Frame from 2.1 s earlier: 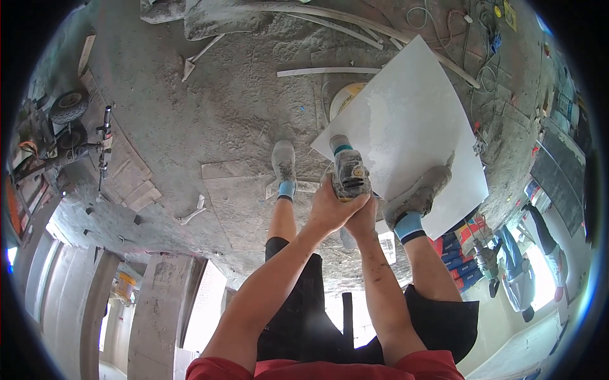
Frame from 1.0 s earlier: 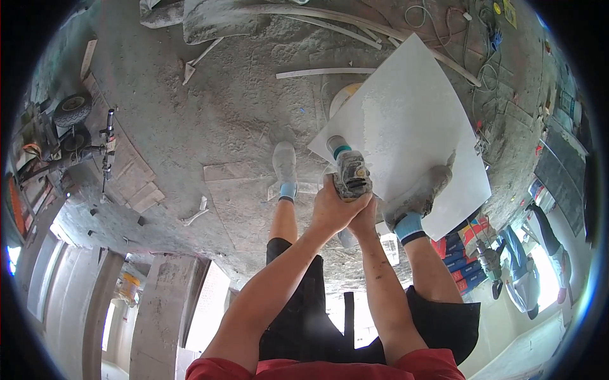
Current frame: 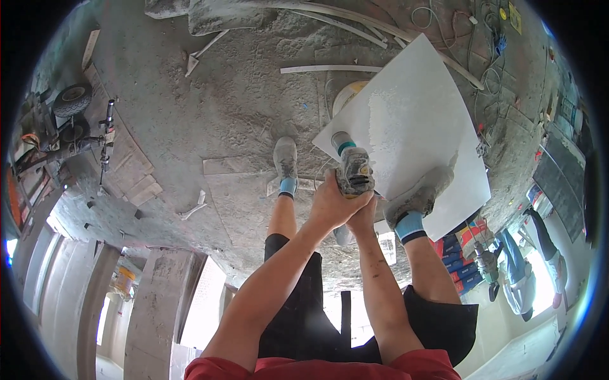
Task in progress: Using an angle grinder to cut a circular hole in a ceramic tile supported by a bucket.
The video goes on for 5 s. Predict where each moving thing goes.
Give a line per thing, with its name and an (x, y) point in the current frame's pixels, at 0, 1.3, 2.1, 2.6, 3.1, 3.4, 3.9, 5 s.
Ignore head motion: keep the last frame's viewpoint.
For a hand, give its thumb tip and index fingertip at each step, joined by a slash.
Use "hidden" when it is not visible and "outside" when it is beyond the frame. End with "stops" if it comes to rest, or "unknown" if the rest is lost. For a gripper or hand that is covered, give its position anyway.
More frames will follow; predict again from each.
yellow angle grinder with hole saw: (355, 172) (355, 176) (416, 239) (409, 242) (401, 248) (348, 255) outside hidden
left hand: (371, 195)/(339, 179) (370, 203)/(343, 180) (355, 297)/(368, 274) (352, 306)/(363, 282) (350, 316)/(350, 280) (329, 321)/(317, 278) outside unknown
right hand: (336, 196)/(351, 181) (335, 202)/(354, 183) (435, 243)/(405, 222) (431, 246)/(400, 225) (420, 263)/(390, 241) (346, 262)/(338, 239) outside (435, 334)/(448, 332)

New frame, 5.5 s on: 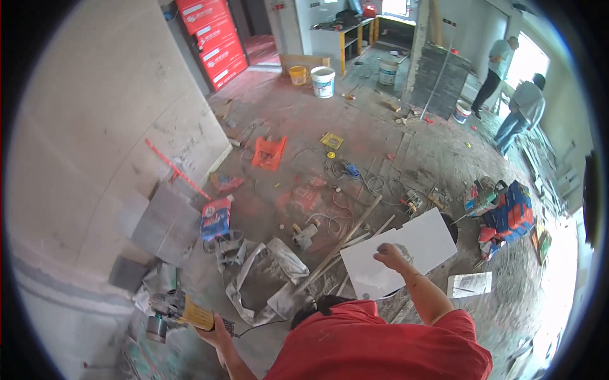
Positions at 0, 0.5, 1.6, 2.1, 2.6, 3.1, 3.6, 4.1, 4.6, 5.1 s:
yellow angle grinder with hole saw: (190, 313) (201, 188) (344, 55) (355, 47) (362, 43) (365, 36) (369, 30) (373, 25) (373, 26) (385, 29)
left hand: (215, 317)/(195, 313) (222, 194)/(204, 190) (292, 75)/(291, 77) (305, 53)/(303, 54) (327, 37)/(325, 37) (344, 23)/(341, 20) (359, 25)/(359, 25) (370, 26)/(370, 26) (373, 27)/(374, 29) (380, 28)/(381, 30)
right hand: (374, 259)/(378, 253) (378, 228)/(382, 232) (341, 56)/(343, 56) (346, 47)/(347, 46) (358, 44)/(359, 42) (371, 33)/(370, 34) (365, 30)/(370, 31) (370, 24)/(371, 25) (372, 23)/(374, 24) (384, 27)/(387, 30)

